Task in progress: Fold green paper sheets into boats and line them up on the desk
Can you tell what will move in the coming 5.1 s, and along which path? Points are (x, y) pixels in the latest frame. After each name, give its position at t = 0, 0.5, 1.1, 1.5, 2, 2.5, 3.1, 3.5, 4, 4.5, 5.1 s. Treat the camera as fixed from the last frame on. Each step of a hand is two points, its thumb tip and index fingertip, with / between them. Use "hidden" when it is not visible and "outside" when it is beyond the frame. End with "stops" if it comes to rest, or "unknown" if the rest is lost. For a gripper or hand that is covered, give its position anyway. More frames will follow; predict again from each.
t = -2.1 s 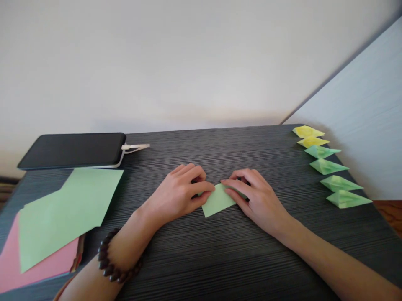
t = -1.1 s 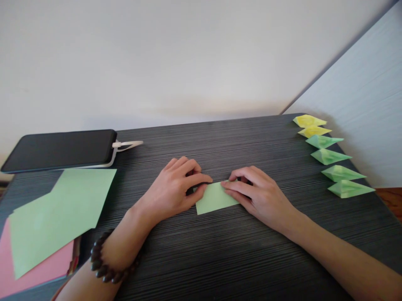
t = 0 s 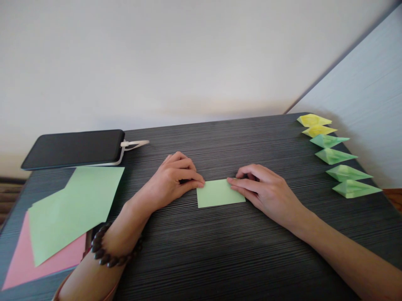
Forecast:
left hand: (203, 183)/(205, 184) (199, 186)/(201, 186) (218, 187)/(219, 176) (225, 185)/(224, 176) (225, 185)/(224, 189) (221, 184)/(223, 180) stops
right hand: (236, 188)/(227, 183) (240, 186)/(231, 181) (238, 181)/(232, 176) (235, 187)/(232, 176) (232, 186)/(232, 181) (236, 187)/(228, 182) (240, 193)/(225, 184) (240, 193)/(224, 183) (241, 193)/(222, 183) stops

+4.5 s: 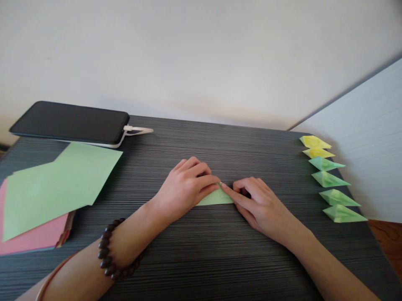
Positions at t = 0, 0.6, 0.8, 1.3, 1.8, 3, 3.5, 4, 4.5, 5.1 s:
left hand: (219, 185)/(219, 183) (219, 185)/(219, 183) (219, 185)/(218, 184) (218, 186)/(221, 185) (219, 187)/(222, 184) (217, 186)/(222, 185) (216, 186)/(222, 187) (222, 194)/(220, 188) stops
right hand: (237, 200)/(220, 187) (236, 200)/(218, 188) (236, 200)/(219, 189) (237, 200)/(221, 192) (237, 200)/(222, 189) (237, 202)/(221, 192) (238, 202)/(221, 192) (235, 200)/(221, 191) (236, 200)/(226, 193) (245, 202)/(235, 201)

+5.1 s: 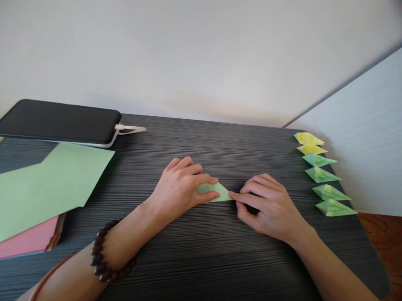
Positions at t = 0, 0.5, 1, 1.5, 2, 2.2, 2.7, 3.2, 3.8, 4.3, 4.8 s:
left hand: (217, 193)/(216, 182) (217, 193)/(214, 182) (218, 194)/(212, 182) (218, 194)/(211, 183) (218, 195)/(210, 182) (217, 194)/(210, 182) (217, 193)/(211, 182) (215, 194)/(210, 179) (216, 194)/(210, 183) (216, 194)/(210, 183) (209, 178)/(212, 177)
right hand: (240, 200)/(231, 199) (238, 199)/(225, 195) (228, 194)/(219, 189) (230, 194)/(220, 189) (228, 194)/(218, 186) (233, 195)/(222, 189) (240, 199)/(229, 197) (236, 193)/(225, 189) (229, 192)/(218, 187) (242, 200)/(233, 203) (226, 200)/(220, 186)

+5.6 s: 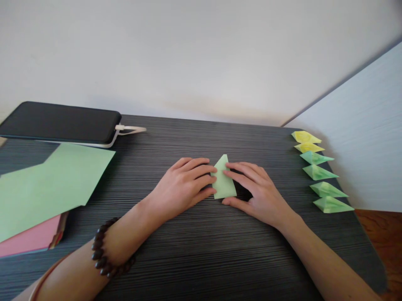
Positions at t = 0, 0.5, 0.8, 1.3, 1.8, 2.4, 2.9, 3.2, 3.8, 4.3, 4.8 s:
small folded green paper: (222, 179) (219, 170) (215, 171) (218, 173) stops
left hand: (215, 190)/(216, 182) (216, 191)/(215, 182) (210, 182)/(210, 184) (216, 193)/(224, 188) (216, 196)/(225, 190) (215, 196)/(227, 188) (215, 193)/(225, 187) (215, 193)/(224, 187) (215, 189)/(214, 190) (215, 193)/(220, 189) (213, 193)/(223, 188)
right hand: (225, 201)/(224, 173) (234, 182)/(230, 183) (229, 192)/(226, 184) (232, 178)/(234, 178) (235, 177)/(237, 177) (236, 179)/(238, 180) (235, 183)/(235, 185) (236, 185)/(234, 188) (234, 184)/(233, 189) (232, 183)/(236, 186) (232, 183)/(236, 184)

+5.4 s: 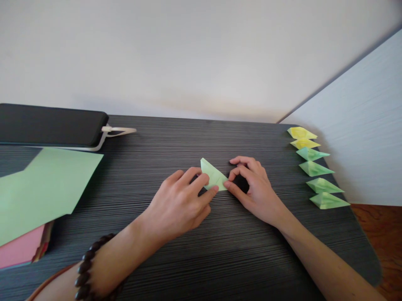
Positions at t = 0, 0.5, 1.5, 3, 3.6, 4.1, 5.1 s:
left hand: (209, 198)/(217, 190) (209, 201)/(220, 192) (209, 203)/(213, 197) (210, 201)/(216, 196) (210, 201)/(215, 197) (211, 203)/(218, 197) (213, 205)/(219, 199)
right hand: (228, 183)/(231, 181) (229, 183)/(230, 181) (234, 187)/(233, 181) (236, 184)/(231, 171) (241, 183)/(232, 171) (235, 183)/(230, 171) (228, 189)/(226, 171)

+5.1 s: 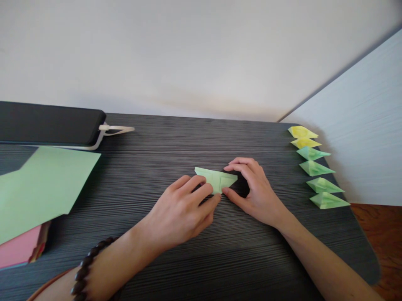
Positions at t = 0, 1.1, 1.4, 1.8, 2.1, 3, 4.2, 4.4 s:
small folded green paper: (216, 180) (215, 182) (215, 182) (214, 188) (214, 191) (215, 198) stops
left hand: (212, 205)/(218, 199) (207, 186)/(212, 171) (208, 186)/(213, 172) (206, 184)/(209, 181) (207, 183)/(208, 185) (209, 192)/(207, 193) (204, 205)/(210, 197) (205, 206)/(208, 199)
right hand: (227, 189)/(226, 171) (226, 184)/(220, 173) (227, 183)/(220, 175) (225, 187)/(221, 180) (225, 185)/(224, 184) (224, 191)/(224, 189) (229, 201)/(219, 196) (224, 196)/(219, 195)

